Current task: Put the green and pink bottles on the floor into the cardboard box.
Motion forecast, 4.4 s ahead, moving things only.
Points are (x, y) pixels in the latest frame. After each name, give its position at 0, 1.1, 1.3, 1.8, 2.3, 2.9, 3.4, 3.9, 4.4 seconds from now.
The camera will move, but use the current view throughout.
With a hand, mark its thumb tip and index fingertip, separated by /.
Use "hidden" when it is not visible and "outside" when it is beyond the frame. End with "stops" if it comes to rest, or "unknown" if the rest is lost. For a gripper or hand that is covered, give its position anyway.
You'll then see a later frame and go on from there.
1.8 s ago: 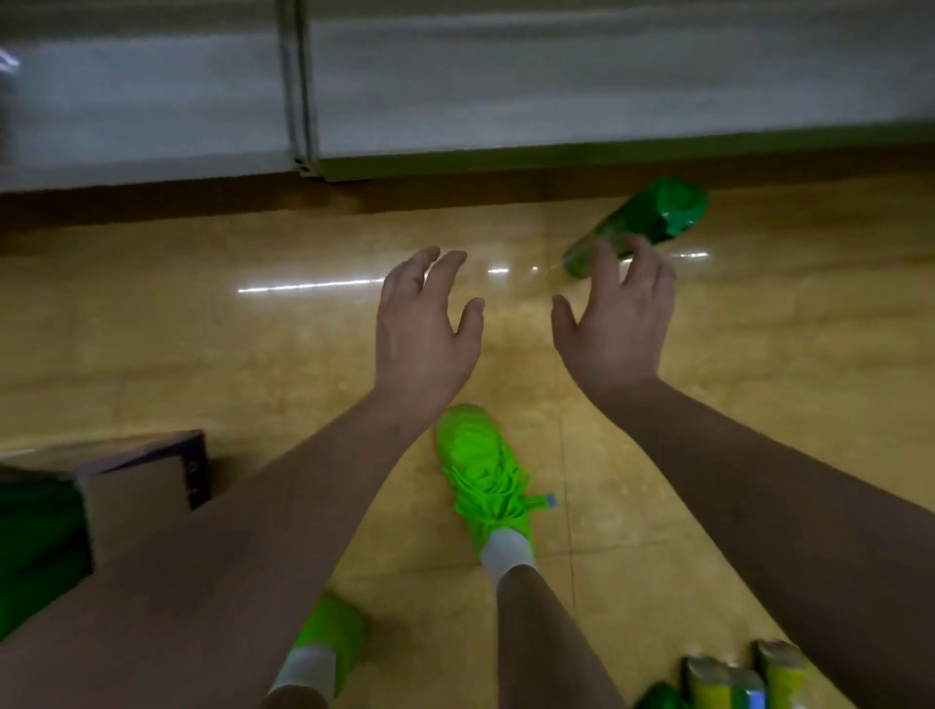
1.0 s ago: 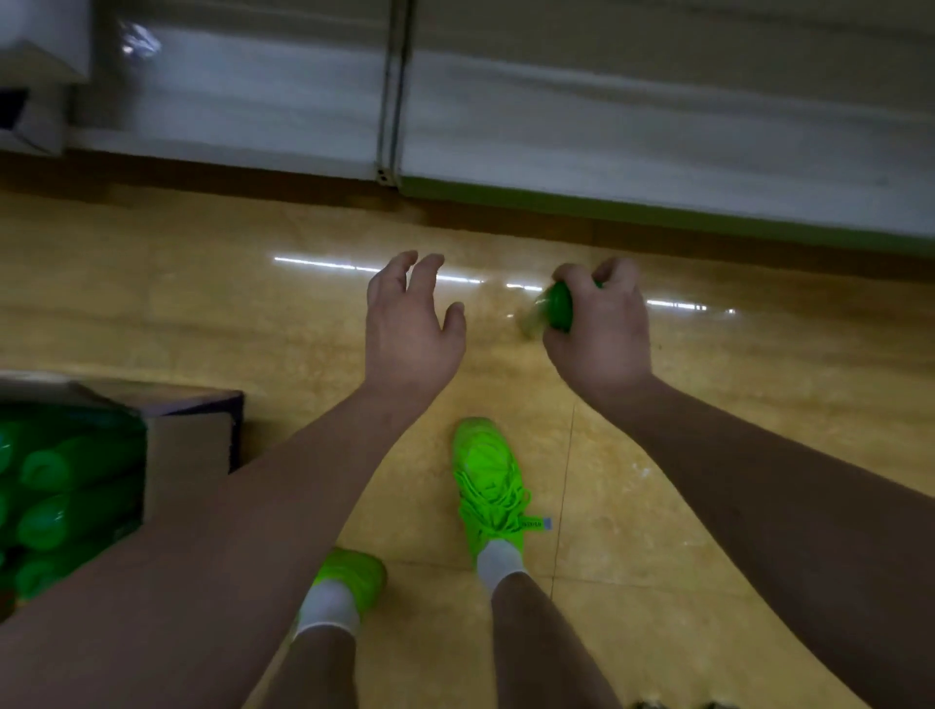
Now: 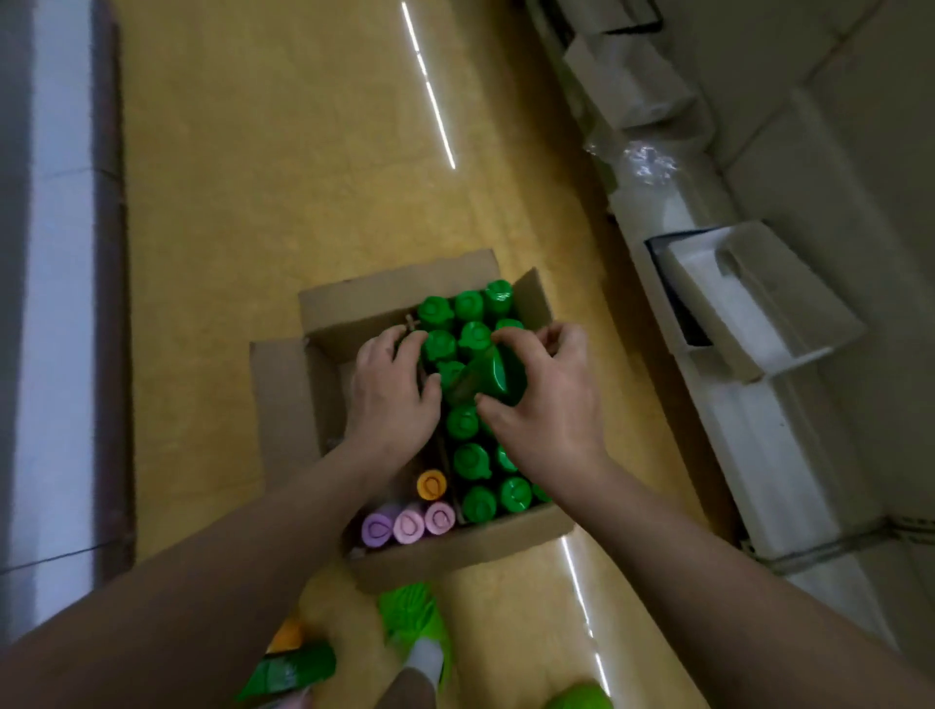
green spray can: (491, 376) (373, 409) (371, 421) stops
green and pink spray can: hidden (245, 684) (245, 684) (245, 684) (245, 684) (241, 696) (202, 651) (308, 464) (360, 390)
white floral can with pink cap: hidden outside outside outside outside outside outside (257, 509) (327, 458)
left hand: (433, 374)/(416, 332) (310, 469)/(295, 449) (307, 486)/(285, 470) (281, 670)/(253, 673) outside outside outside (302, 538)/(267, 550) (345, 495)/(324, 495)
right hand: (479, 391)/(500, 325) (402, 405)/(387, 387) (380, 425)/(356, 390) (298, 642)/(271, 611) (294, 692)/(285, 655) (299, 689)/(290, 658) (262, 692)/(264, 653) (342, 533)/(353, 502) (357, 402)/(347, 364)

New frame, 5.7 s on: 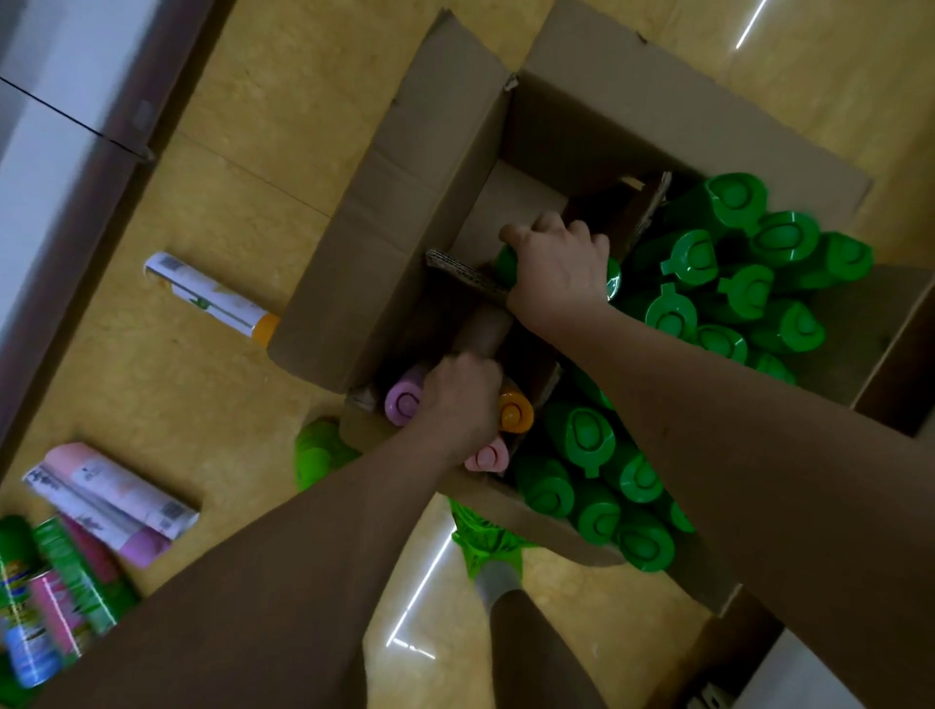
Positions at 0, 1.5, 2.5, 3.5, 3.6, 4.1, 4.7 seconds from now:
green and pink spray can: (507, 265) hidden hidden (529, 250) stops
white floral can with pink cap: (479, 336) hidden hidden (467, 384) stops
white can with orange cap: (210, 298) (203, 301) (156, 291) (493, 348) (501, 352) (497, 354) hidden
pale pink can with pink cap: (123, 490) (98, 485) (45, 335) (416, 270) (404, 303) (421, 366) (432, 359)
left hand: (484, 388)/(483, 382) (154, 512)/(119, 523) (121, 395)/(65, 406) (450, 345)/(420, 320) (453, 354)/(426, 333) (453, 407)/(432, 341) (441, 389)/(415, 338)
right hand: (526, 280)/(510, 231) (221, 373)/(226, 330) (141, 377)/(180, 359) (504, 408)/(537, 378) (517, 393)/(548, 353) (507, 360)/(517, 356) (484, 367)/(490, 336)

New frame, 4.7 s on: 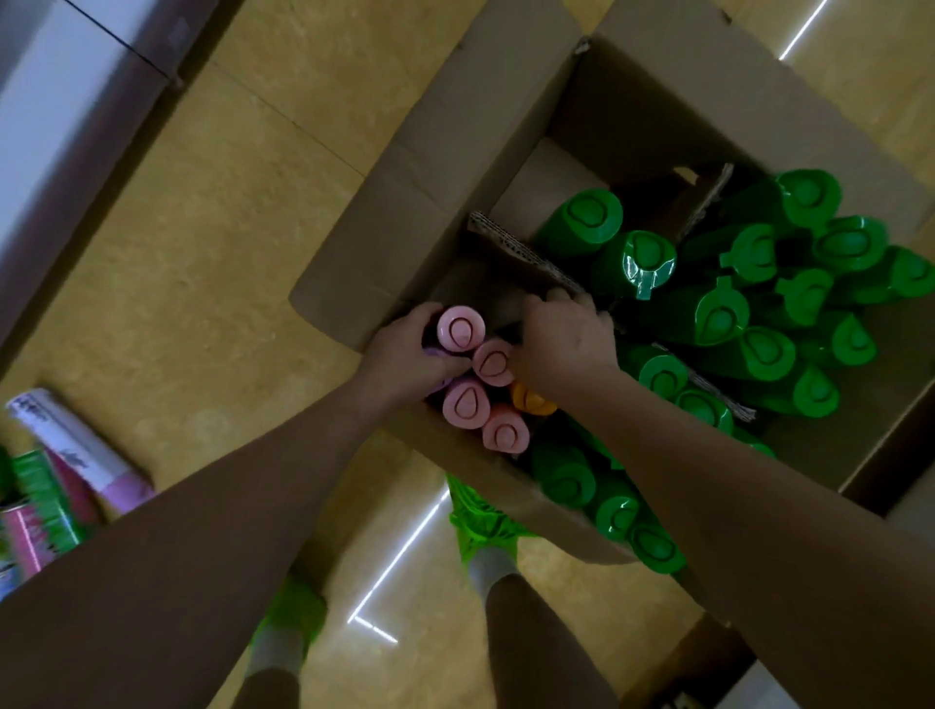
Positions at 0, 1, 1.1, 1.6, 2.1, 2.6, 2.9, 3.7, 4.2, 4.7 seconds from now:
white lavender can with purple cap: (79, 449) (79, 449) (79, 449) (67, 444) (54, 451) (181, 323) (440, 315) (524, 292) (526, 308) (527, 324)
green and pink spray can: (56, 497) (56, 497) (56, 497) (67, 502) (8, 511) (74, 317) (286, 209) (561, 116) (537, 189) (525, 180)
left hand: (467, 360)/(445, 305) (54, 617)/(28, 629) (53, 620)/(26, 631) (119, 554)/(88, 564) (72, 563)/(50, 573) (142, 432)/(108, 417) (325, 359)/(275, 334) (536, 145)/(563, 79) (519, 217)/(552, 180) (412, 260)/(392, 200)
right hand: (517, 343)/(525, 312) (111, 566)/(101, 510) (102, 569)/(101, 515) (103, 510)/(131, 475) (83, 507)/(116, 483) (197, 423)/(236, 411) (439, 415)/(481, 391) (530, 332)/(532, 295) (499, 339)/(518, 299) (426, 367)/(435, 317)

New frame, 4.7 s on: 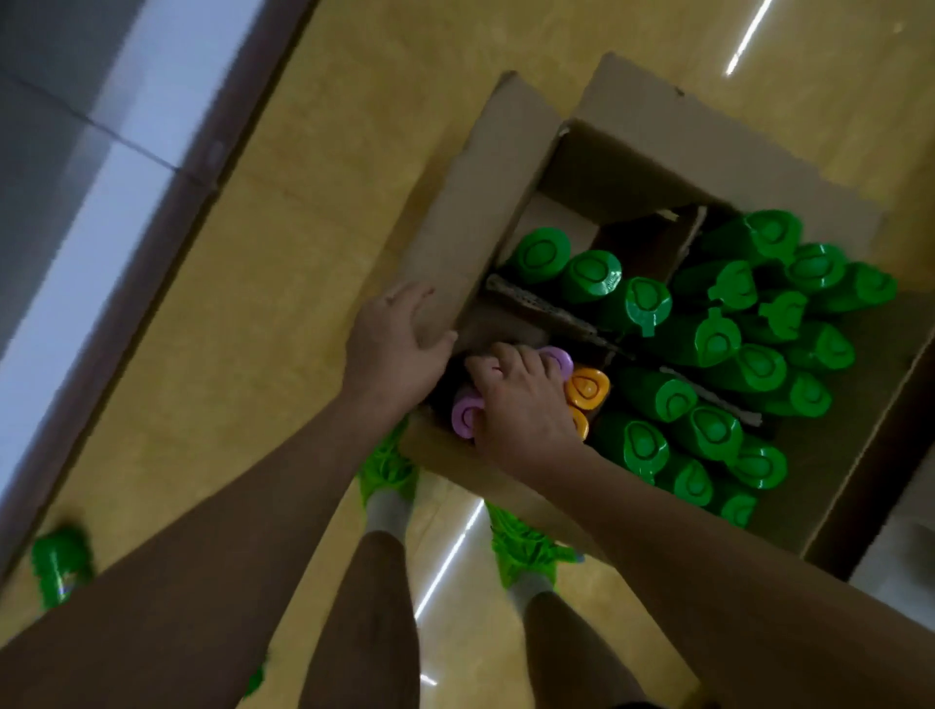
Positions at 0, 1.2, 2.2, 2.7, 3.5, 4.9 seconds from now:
green and pink spray can: hidden (198, 640) (214, 628) (180, 583) (614, 179) (697, 224)
green and yellow spray can: outside outside outside (84, 629) (372, 65) (617, 233)
left hand: (453, 330)/(429, 283) outside outside (164, 680)/(130, 673) (506, 263)/(406, 194) (595, 271)/(618, 224)
right hand: (475, 417)/(474, 372) (195, 683)/(178, 654) (207, 662)/(181, 640) (194, 623)/(182, 577) (512, 146)/(618, 134) (665, 246)/(712, 210)

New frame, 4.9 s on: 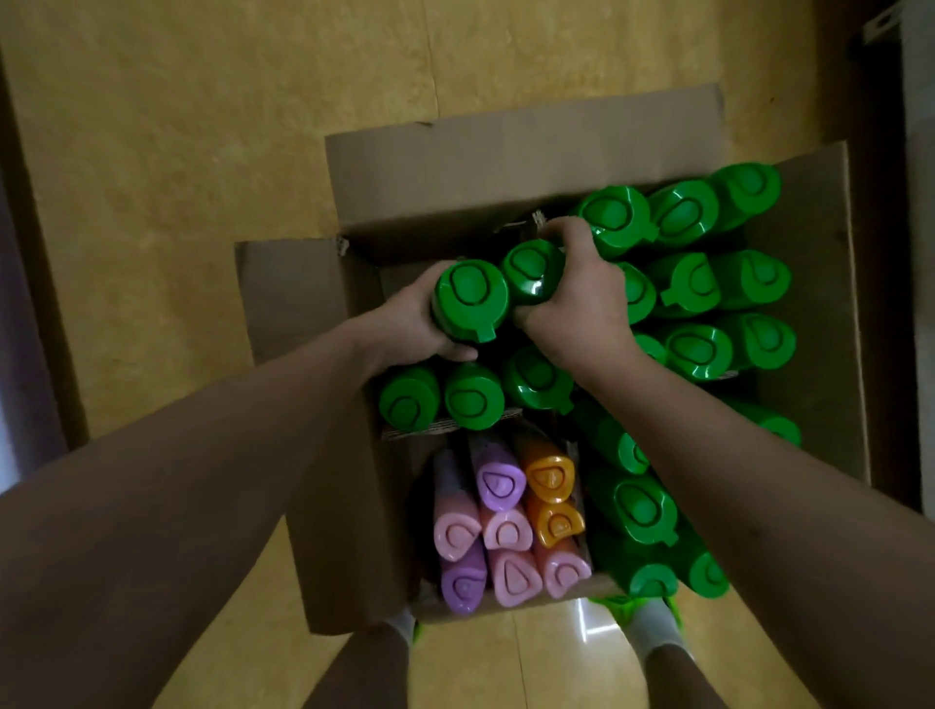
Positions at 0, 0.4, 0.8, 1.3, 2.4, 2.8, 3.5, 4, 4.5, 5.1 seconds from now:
green and pink spray can: (533, 272) (512, 293) (504, 314) (531, 299) stops
green and yellow spray can: (470, 301) (470, 328) (450, 315) hidden hidden hidden hidden hidden hidden hidden
green and blue spray can: outside outside outside outside (515, 572) (506, 613) outside outside outside outside
left hand: (475, 361)/(466, 286) (438, 369)/(469, 289) (414, 328)/(453, 299) (354, 365)/(328, 333) outside outside outside outside outside outside
right hand: (521, 306)/(540, 235) (541, 319)/(519, 266) (524, 344)/(524, 307) (416, 438)/(374, 337) (514, 701)/(530, 640) outside/(516, 671) outside outside outside outside

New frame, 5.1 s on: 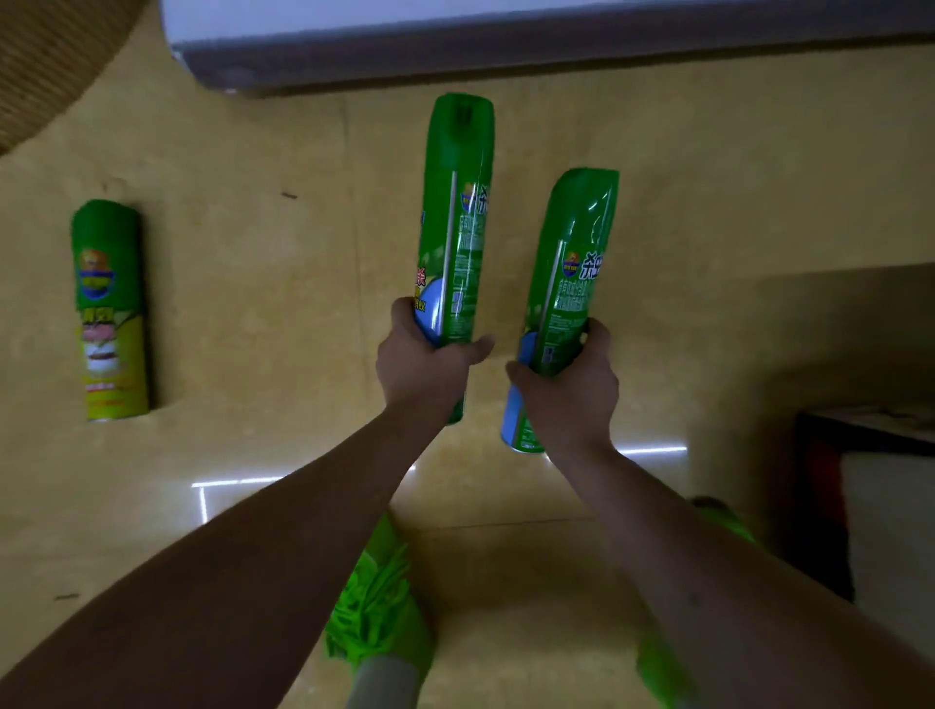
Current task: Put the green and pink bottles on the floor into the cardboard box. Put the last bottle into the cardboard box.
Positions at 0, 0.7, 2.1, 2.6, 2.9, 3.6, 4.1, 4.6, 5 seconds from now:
green and blue spray can: (561, 310) hidden outside outside outside hidden hidden hidden hidden
green and blue spray can: (453, 256) outside outside outside outside hidden hidden hidden hidden
left hand: (490, 339)/(437, 316) outside outside outside outside (518, 332)/(458, 245) outside outside (90, 414)/(52, 439)
right hand: (513, 367)/(566, 326) outside outside outside outside (589, 370)/(636, 275) (79, 427)/(71, 334) (76, 381)/(18, 332) (117, 303)/(62, 309)

